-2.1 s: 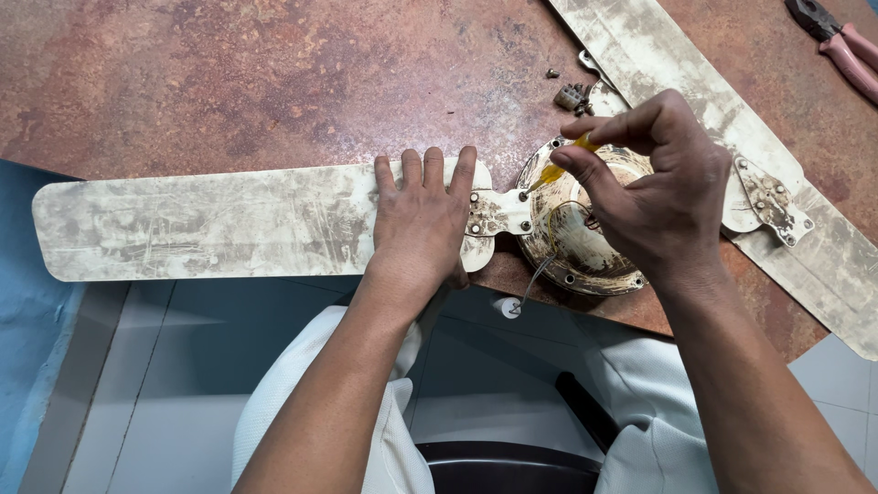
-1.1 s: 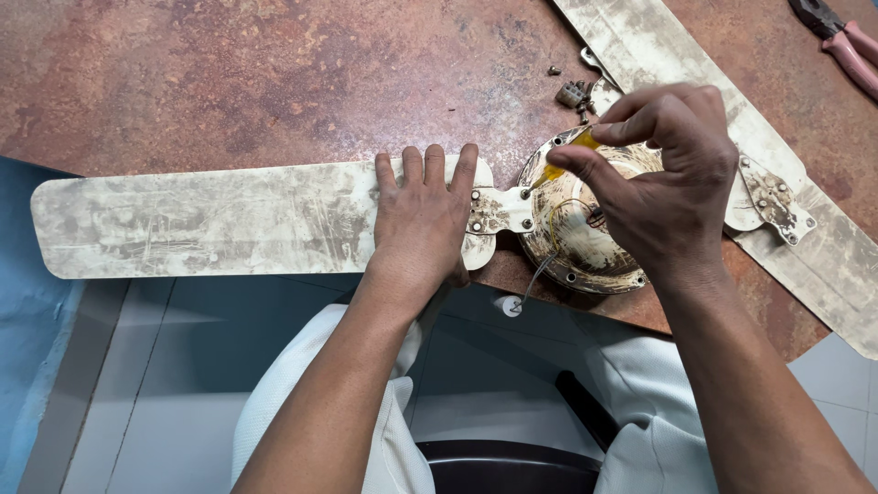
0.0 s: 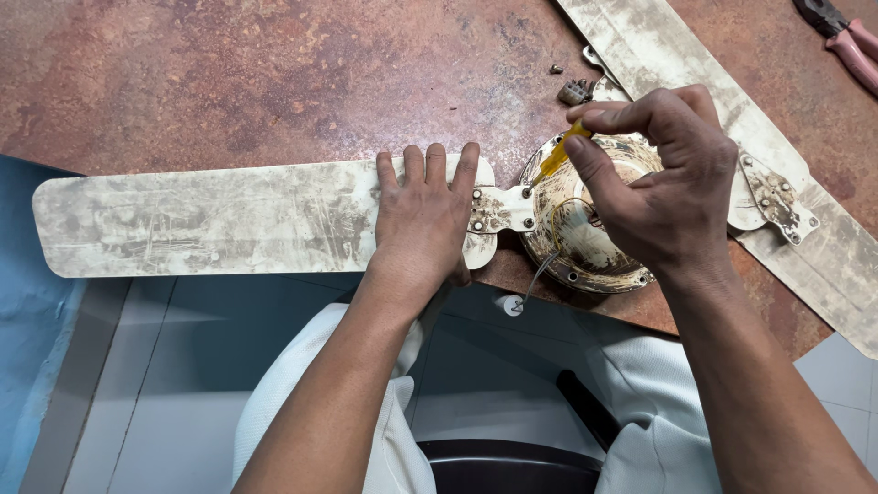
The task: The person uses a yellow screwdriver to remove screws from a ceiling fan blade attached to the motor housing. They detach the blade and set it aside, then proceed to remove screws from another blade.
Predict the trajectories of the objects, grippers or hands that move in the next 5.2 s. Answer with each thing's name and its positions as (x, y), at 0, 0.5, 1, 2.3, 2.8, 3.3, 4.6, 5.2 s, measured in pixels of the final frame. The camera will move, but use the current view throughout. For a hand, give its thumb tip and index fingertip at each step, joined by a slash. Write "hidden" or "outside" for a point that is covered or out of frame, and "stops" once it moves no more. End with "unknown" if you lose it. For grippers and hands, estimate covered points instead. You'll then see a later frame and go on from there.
right hand: (571, 141)/(593, 145) (583, 143)/(613, 147) (566, 140)/(602, 138) (564, 141)/(611, 145) (562, 141)/(608, 144) (577, 140)/(593, 143) (566, 140)/(611, 132) (579, 138)/(607, 140)

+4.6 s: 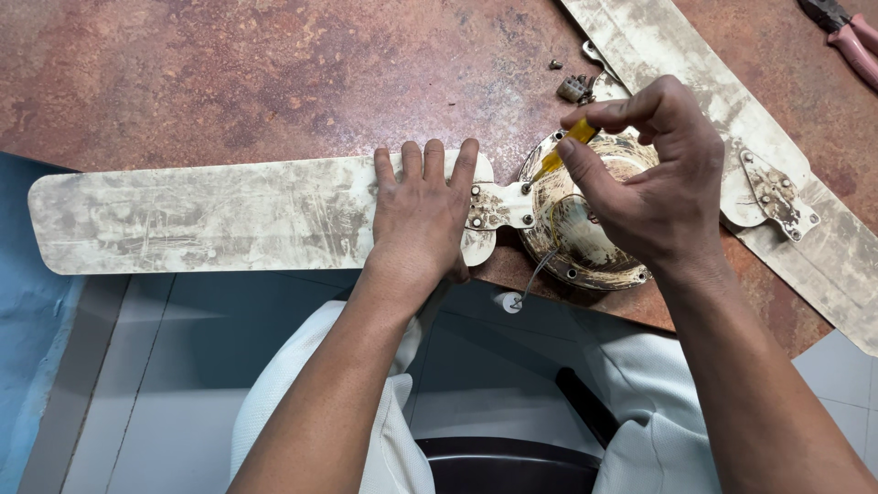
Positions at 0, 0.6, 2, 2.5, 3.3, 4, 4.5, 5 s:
left hand: (463, 288)/(466, 142) (463, 285)/(467, 141) (441, 245)/(457, 142) (430, 224)/(460, 138) (460, 279)/(462, 142) stops
right hand: (564, 137)/(609, 128) (577, 135)/(605, 136) (548, 136)/(570, 129) (554, 134)/(598, 120) (550, 143)/(587, 138) (565, 141)/(589, 136) (565, 127)/(612, 132) (552, 136)/(601, 124)

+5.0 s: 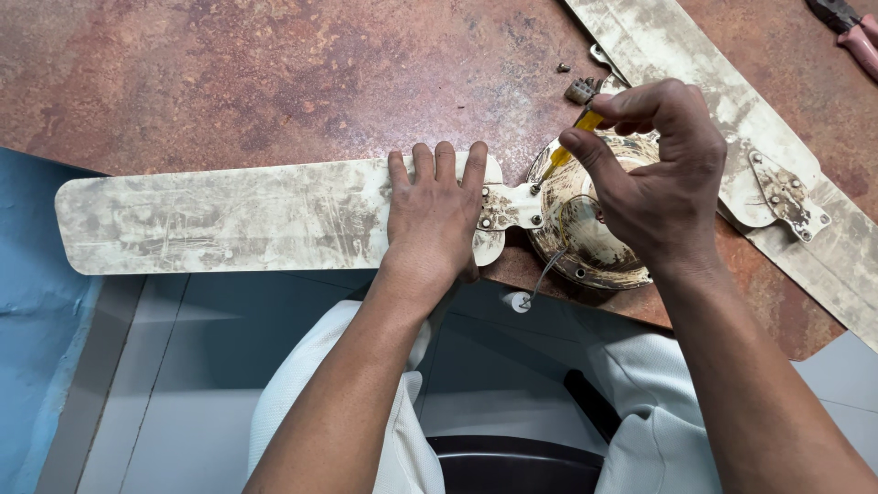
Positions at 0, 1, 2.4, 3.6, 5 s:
right hand: (560, 137)/(608, 124) (566, 142)/(612, 129) (575, 136)/(599, 126) (582, 129)/(614, 125) (558, 138)/(609, 107)

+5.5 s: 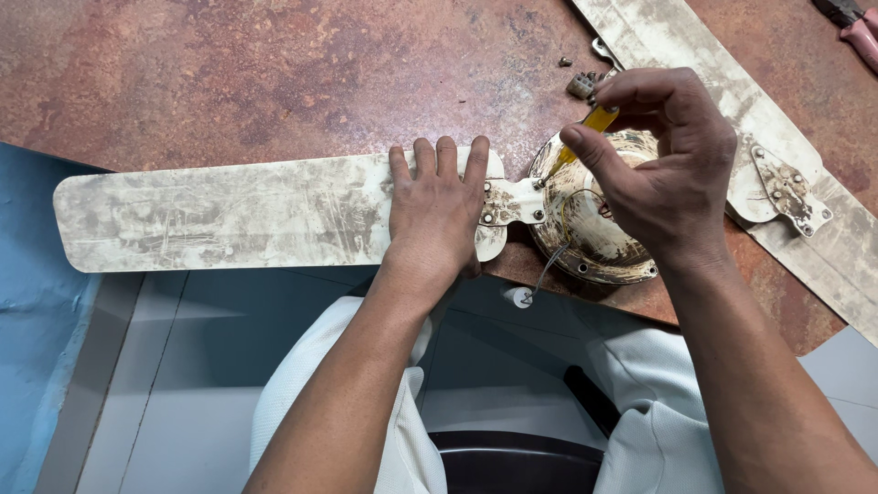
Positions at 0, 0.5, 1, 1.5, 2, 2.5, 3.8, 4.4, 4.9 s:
yellow screwdriver: (579, 139) (578, 136) (579, 134) (578, 125) (563, 129) (568, 128) (568, 126) stops
left hand: (473, 275)/(477, 136) (473, 277)/(477, 136) (476, 280)/(478, 138) (498, 289)/(477, 128) (516, 193)/(520, 174) (526, 191)/(528, 177) stops
right hand: (570, 128)/(611, 102) (574, 125)/(610, 107) (580, 118)/(613, 92) (568, 123)/(582, 88) (549, 134)/(573, 81) (548, 135)/(579, 101) (562, 124)/(585, 91) (559, 126)/(590, 84) (536, 142)/(571, 94)

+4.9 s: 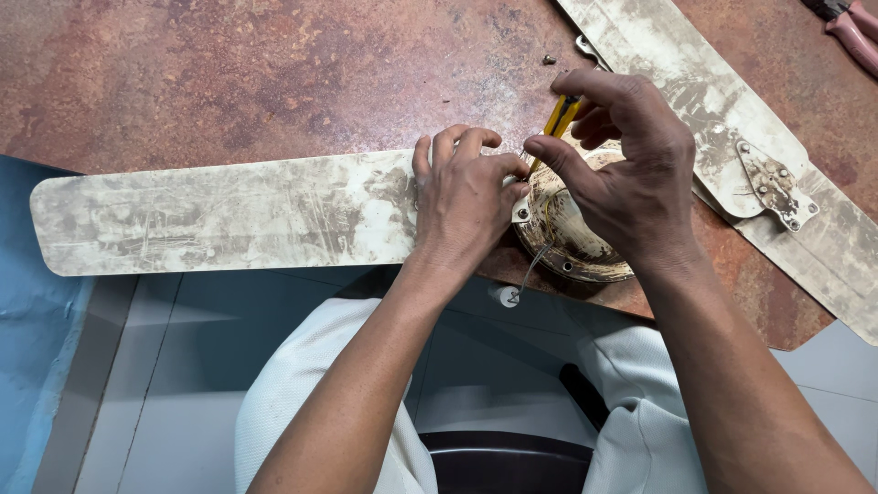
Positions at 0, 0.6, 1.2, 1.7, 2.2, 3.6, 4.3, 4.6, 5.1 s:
yellow screwdriver: (554, 126) (567, 131) (681, 95) (602, 104) (701, 114) (650, 136) (590, 170) (579, 178) hidden
small dark screw: (524, 180) (525, 178) (527, 157) (543, 135) (636, 87) hidden hidden hidden hidden
small dark screw: (523, 213) (523, 213) (523, 213) (523, 213) (523, 213) (523, 213) (541, 211) stops
left hand: (527, 194)/(526, 175) (526, 192)/(528, 176) (532, 168)/(517, 160) (537, 136)/(532, 152) (559, 163)/(535, 136) (486, 206)/(526, 104) (492, 249)/(517, 149) (495, 245)/(518, 149) (493, 234)/(517, 149)
right hand: (529, 144)/(562, 97) (575, 132)/(574, 99) (691, 93)/(699, 47) (551, 155)/(560, 136) (638, 90)/(648, 94) (649, 120)/(663, 83) (567, 180)/(587, 143) (554, 188)/(566, 159) (604, 163)/(587, 189)

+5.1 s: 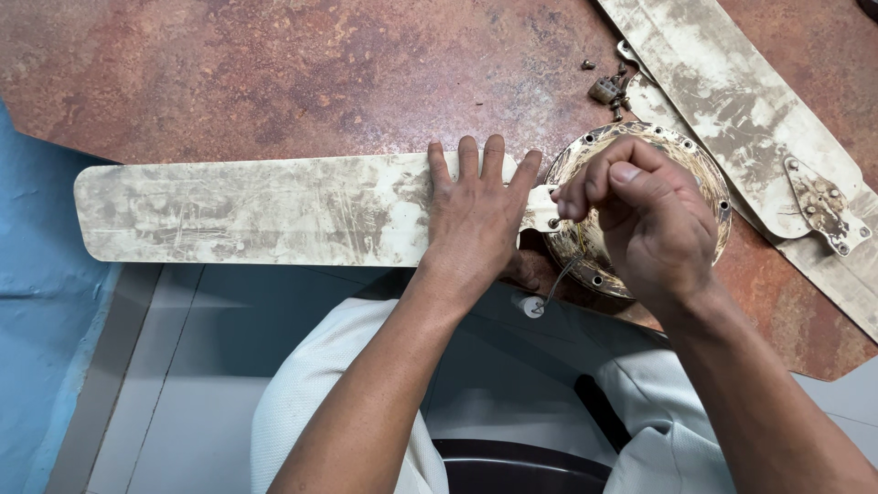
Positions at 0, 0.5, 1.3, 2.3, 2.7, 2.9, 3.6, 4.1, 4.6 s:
yellow screwdriver: hidden hidden (586, 211) (595, 191) hidden hidden hidden (604, 190) (593, 192)
left hand: (504, 238)/(533, 153) (490, 216)/(531, 131) (502, 224)/(539, 129) (499, 222)/(538, 130) (503, 222)/(539, 129) (497, 216)/(541, 126) (500, 215)/(537, 129) (501, 216)/(538, 126) (510, 238)/(535, 128)
right hand: (622, 173)/(602, 199) (634, 155)/(631, 214) (598, 175)/(583, 197) (620, 162)/(601, 181) (630, 155)/(600, 204) (628, 165)/(617, 214) (636, 148)/(608, 203) (631, 162)/(611, 175) (617, 156)/(583, 219)

